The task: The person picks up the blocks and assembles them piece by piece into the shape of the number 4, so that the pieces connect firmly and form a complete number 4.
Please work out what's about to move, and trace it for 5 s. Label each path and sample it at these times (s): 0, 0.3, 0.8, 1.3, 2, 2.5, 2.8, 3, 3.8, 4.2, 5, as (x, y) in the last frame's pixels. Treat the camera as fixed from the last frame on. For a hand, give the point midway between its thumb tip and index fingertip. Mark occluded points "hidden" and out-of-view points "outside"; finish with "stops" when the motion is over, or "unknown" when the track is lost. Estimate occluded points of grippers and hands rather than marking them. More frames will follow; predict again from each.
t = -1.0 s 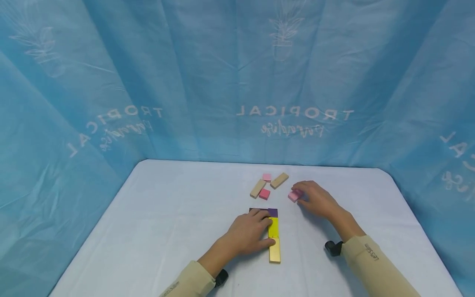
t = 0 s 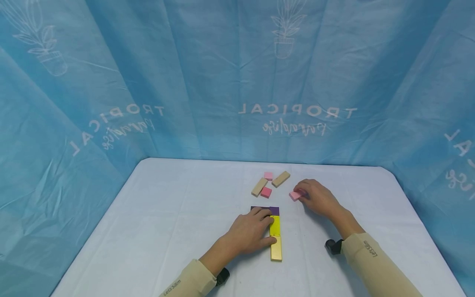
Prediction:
light pink rectangular block: (297, 195) (297, 195) (297, 196) (296, 199) (295, 205) (292, 208) (291, 210) stops
right hand: (290, 195) (290, 195) (289, 196) (288, 199) (287, 205) (284, 209) (283, 211) (282, 211) stops

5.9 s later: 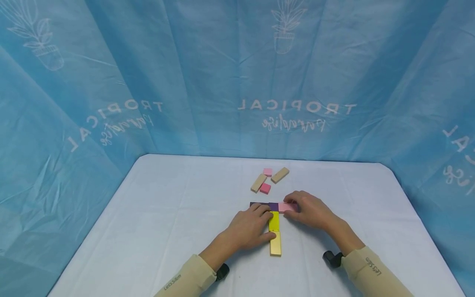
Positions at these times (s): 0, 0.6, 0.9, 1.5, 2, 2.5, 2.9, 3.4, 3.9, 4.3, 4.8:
plain wooden rectangular block: (280, 174) (280, 174) (280, 174) (280, 174) (280, 174) (279, 174) (280, 174) (280, 175) (279, 177) (277, 180) (277, 184)
right hand: (278, 208) (281, 189) (282, 187) (281, 182) (277, 176) (273, 179) (273, 178) (273, 177) (273, 179) (272, 182) (271, 185)

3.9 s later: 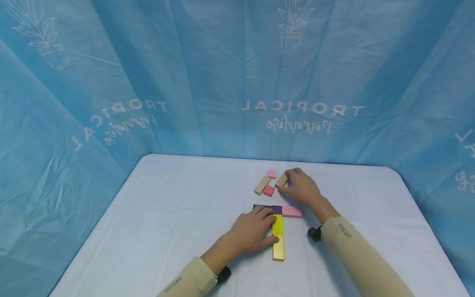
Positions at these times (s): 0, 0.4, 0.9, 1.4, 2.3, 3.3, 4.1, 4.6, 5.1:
plain wooden rectangular block: (283, 179) (281, 183) (281, 186) (279, 190) (277, 192) stops
right hand: (277, 182) (276, 184) (275, 188) (272, 192) (271, 192) (270, 193) (270, 194) (272, 196) (270, 210)

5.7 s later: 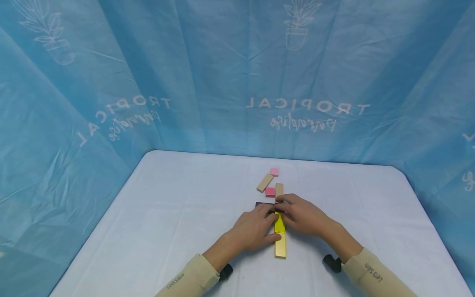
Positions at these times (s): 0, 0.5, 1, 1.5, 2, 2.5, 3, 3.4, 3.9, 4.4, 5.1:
left hand: (273, 225) (273, 225) (273, 226) (273, 226) (274, 226) (273, 224) (272, 224) (272, 223) (268, 212) (262, 199) (264, 190)

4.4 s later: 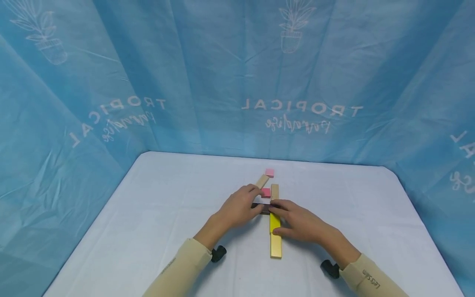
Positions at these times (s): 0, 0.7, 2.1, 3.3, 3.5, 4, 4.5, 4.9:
dark pink square block: (266, 192) (266, 192) (266, 193) (266, 192) (266, 192) (262, 193) (258, 194) (253, 196)
left hand: (258, 200) (259, 191) (261, 192) (263, 192) (264, 193) (258, 193) (255, 194) (250, 196)

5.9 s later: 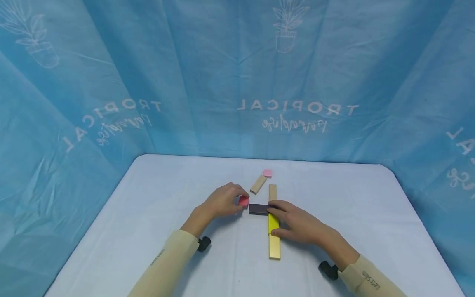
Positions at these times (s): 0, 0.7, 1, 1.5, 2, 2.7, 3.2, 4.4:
left hand: (242, 203) (242, 207) (242, 208) (242, 208) (242, 208) (243, 192) (246, 188) (254, 183)

